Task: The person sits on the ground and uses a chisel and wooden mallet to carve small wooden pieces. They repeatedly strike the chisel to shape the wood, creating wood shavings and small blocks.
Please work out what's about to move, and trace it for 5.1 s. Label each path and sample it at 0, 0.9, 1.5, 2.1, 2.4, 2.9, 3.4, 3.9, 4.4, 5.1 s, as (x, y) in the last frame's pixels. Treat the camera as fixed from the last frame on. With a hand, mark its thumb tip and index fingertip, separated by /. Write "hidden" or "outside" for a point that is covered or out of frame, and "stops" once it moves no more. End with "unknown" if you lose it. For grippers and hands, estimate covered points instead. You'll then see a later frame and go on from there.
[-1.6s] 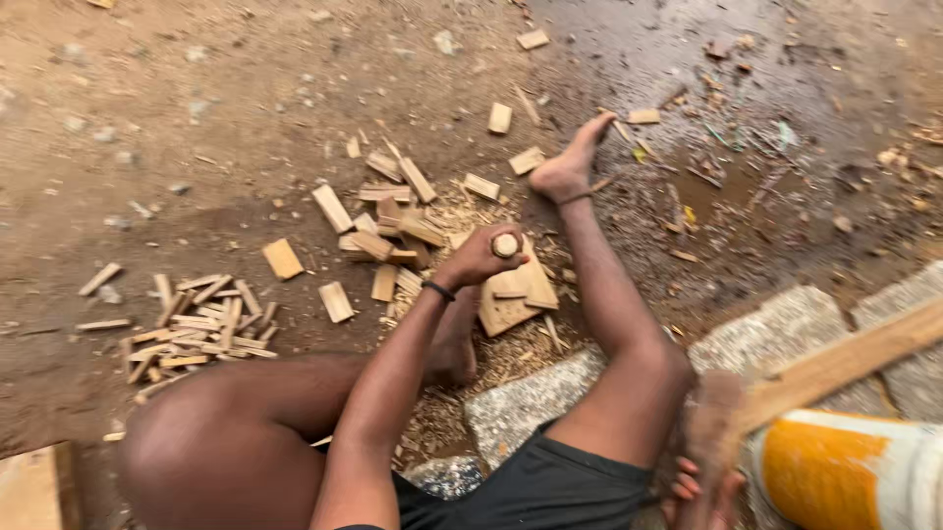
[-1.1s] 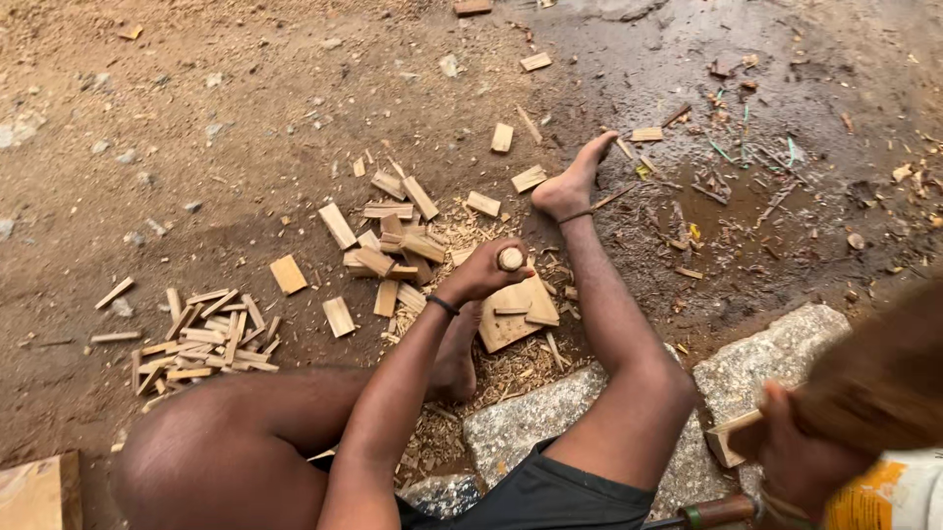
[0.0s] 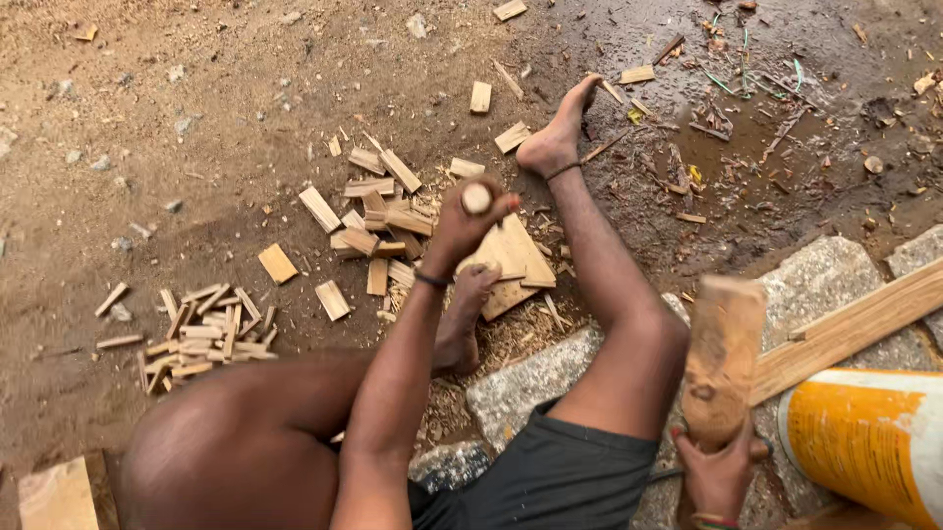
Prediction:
chisel with round wooden handle: (476, 199) (451, 188) (182, 216) (191, 234) (210, 245) (206, 254) (202, 266) (193, 278) (191, 274) (186, 274)
wooden mallet: (722, 365) (691, 415) stops
bunch of thin split wood sticks: hidden (486, 273) (486, 273) (486, 273) (486, 273) (486, 273) (486, 273) (473, 274) (457, 268) (418, 332)
left hand: (514, 202)/(502, 204) (471, 189)/(453, 184) (181, 231)/(165, 208) (202, 254)/(198, 227) (227, 259)/(215, 228) (217, 271)/(208, 240) (214, 280)/(204, 251) (204, 296)/(197, 264) (204, 291)/(194, 264) (192, 287)/(186, 261)
right hand: (675, 433)/(749, 407) (753, 436)/(775, 434) (487, 296)/(514, 263) (508, 282)/(525, 258) (567, 302)/(573, 304) (543, 295)/(553, 293) (546, 287)/(554, 290) (468, 283)/(485, 263) (453, 274)/(464, 261) (409, 338)/(422, 322)

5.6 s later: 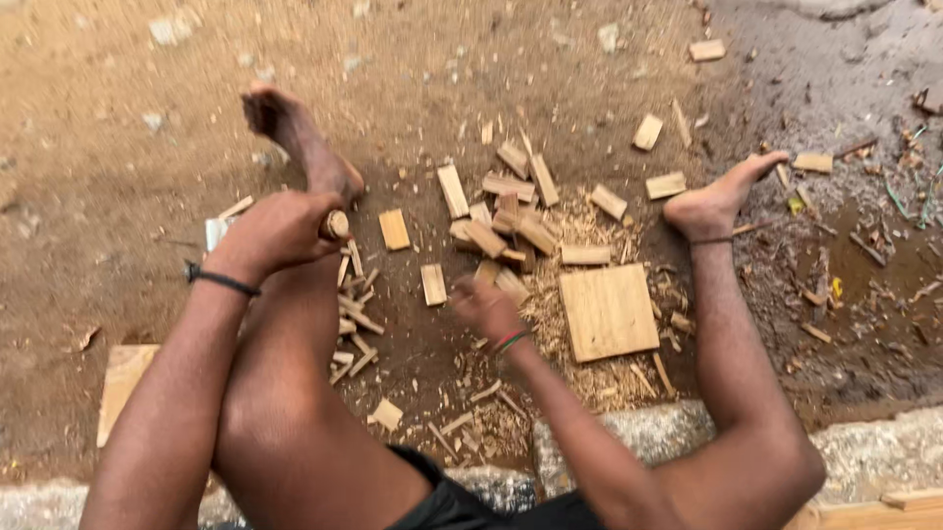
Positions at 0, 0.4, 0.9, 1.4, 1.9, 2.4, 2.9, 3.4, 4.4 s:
chisel with round wooden handle: (334, 225) (337, 225) (345, 241) (350, 243) (347, 232) (361, 207) (699, 324) (608, 250) (589, 225)
small rectangular wood block: hidden hidden hidden hidden (499, 261) (580, 270) outside (681, 351) (584, 299)
left hand: (346, 247)/(333, 218) (348, 249)/(341, 215) (348, 263)/(347, 232) (354, 266)/(347, 236) (352, 252)/(347, 223) (369, 225)/(366, 196) (733, 309)/(713, 302) (638, 235)/(617, 234) (599, 218)/(585, 211)
right hand: (455, 305)/(456, 290) (505, 235)/(508, 227) (484, 209)/(494, 203) (476, 256)/(490, 231) (506, 267)/(512, 260) (602, 275)/(589, 260) outside (693, 367)/(699, 355) (590, 309)/(592, 287)

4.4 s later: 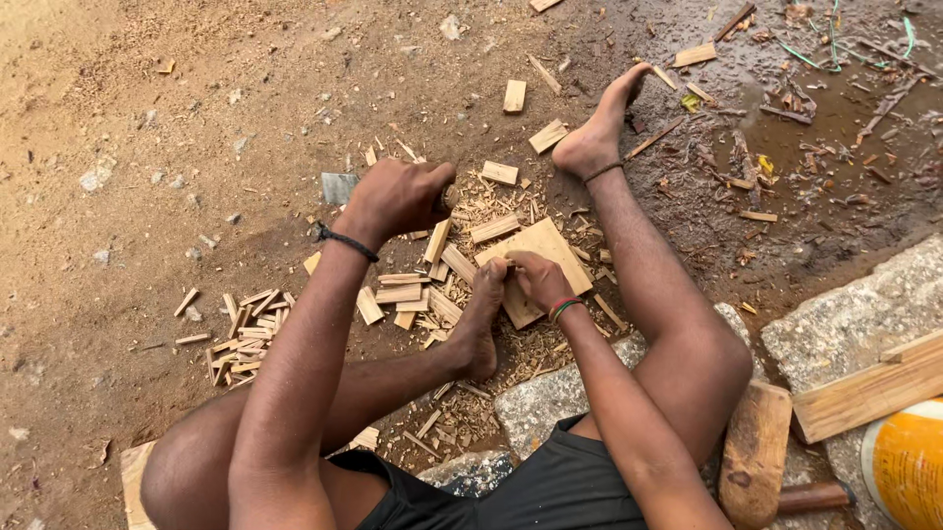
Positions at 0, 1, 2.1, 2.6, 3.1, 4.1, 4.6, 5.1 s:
chisel with round wooden handle: (443, 197) (535, 240) (531, 244) (524, 230) (525, 245) (522, 251) (521, 254) (514, 240)
wooden mallet: (754, 453) (759, 455) outside (853, 319) (528, 239) (543, 251) (611, 294) (714, 320)
left hand: (450, 188)/(434, 187) (564, 250)/(554, 236) (559, 259)/(547, 250) (555, 247)/(542, 235) (550, 252)/(540, 235) (542, 265)/(539, 232) (546, 264)/(544, 241) (547, 250)/(530, 241)
right hand: (516, 272)/(509, 251) (719, 482)/(781, 495) (846, 450)/(907, 454) (735, 327)/(820, 324) (590, 309)/(654, 240) (608, 318)/(643, 255) (639, 362)/(695, 310) (679, 388)/(743, 363)

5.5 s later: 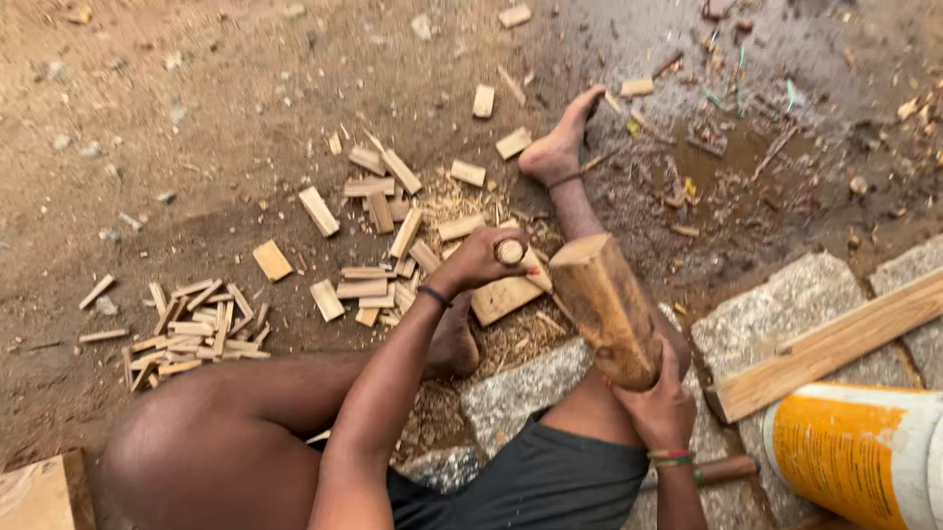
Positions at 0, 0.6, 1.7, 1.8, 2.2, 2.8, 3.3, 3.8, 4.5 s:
chisel with round wooden handle: (510, 252) (499, 238) (425, 222) (429, 220) (433, 236) (431, 237) (446, 248) (454, 254) (481, 224)
wooden mallet: (607, 312) (772, 208) (534, 324) (531, 314) stops
left hand: (531, 267)/(518, 254) (526, 252)/(509, 245) (465, 221)/(451, 224) (467, 222)/(455, 224) (467, 233)/(454, 231) (466, 230)/(455, 230) (475, 240)/(466, 240) (479, 248)/(467, 245) (513, 226)/(501, 222)
right hand: (608, 378)/(666, 334) (640, 323)/(731, 286) (577, 368)/(584, 330) (569, 352)/(573, 326) (479, 280)/(478, 256) (478, 274)/(473, 268) (479, 271)/(474, 264) (477, 270)/(476, 272) (515, 275)/(522, 257)

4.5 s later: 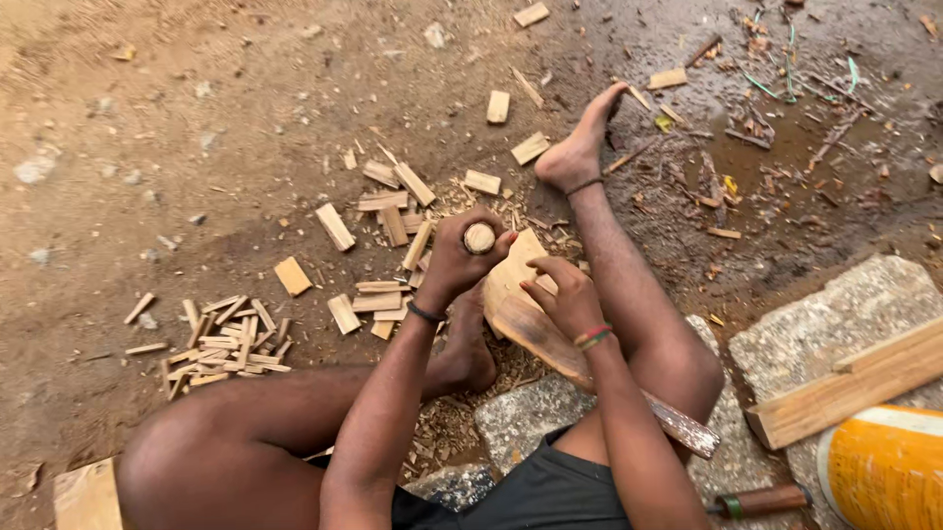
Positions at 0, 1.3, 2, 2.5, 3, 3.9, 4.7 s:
chisel with round wooden handle: (479, 237) (492, 236) (497, 242) (501, 247) (499, 260) (426, 240) (403, 248)
few narrow split wood strips: hidden (529, 263) (529, 263) (529, 263) (526, 267) (522, 271) (543, 284)
left hand: (513, 238)/(500, 234) (524, 248)/(507, 243) (519, 261)/(511, 251) (520, 262)/(512, 247) (523, 274)/(515, 261) (457, 237)/(442, 235) (435, 236)/(420, 236)
right hand: (525, 285)/(533, 265) (560, 266)/(560, 261) (422, 208)/(470, 222) (463, 159)/(459, 143) (541, 205)/(539, 218) (517, 276)/(530, 263) (547, 277)/(558, 253)

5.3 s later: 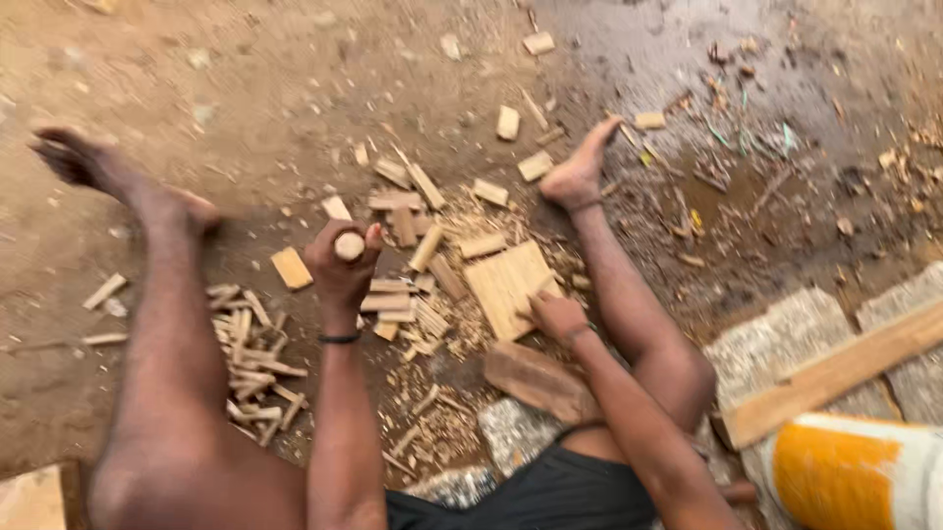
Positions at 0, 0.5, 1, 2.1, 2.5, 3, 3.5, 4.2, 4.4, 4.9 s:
chisel with round wooden handle: (349, 246) (354, 240) (331, 243) (285, 292) (284, 305) (295, 304) (434, 338) (586, 353) (542, 332) (457, 270)
small brown wood block: (392, 231) (392, 231) (392, 231) (392, 231) (392, 231) (401, 234) (482, 306) (560, 310) (519, 300) (496, 298)
left hand: (375, 228)/(361, 234) (381, 218)/(368, 222) (338, 250)/(329, 227) (318, 274)/(298, 280) (313, 286)/(289, 291) (322, 283)/(295, 291) (474, 319)/(447, 315) (612, 325)/(577, 322) (561, 303)/(532, 303) (467, 242)/(445, 260)
right hand: (521, 312)/(534, 305) (527, 302)/(524, 280) (518, 303)/(528, 295) (455, 225)/(462, 227) (425, 204)/(437, 202) (398, 251)/(403, 232) (487, 301)/(481, 286) (538, 293)/(542, 282) (507, 292)/(509, 287) (497, 300)/(492, 289)

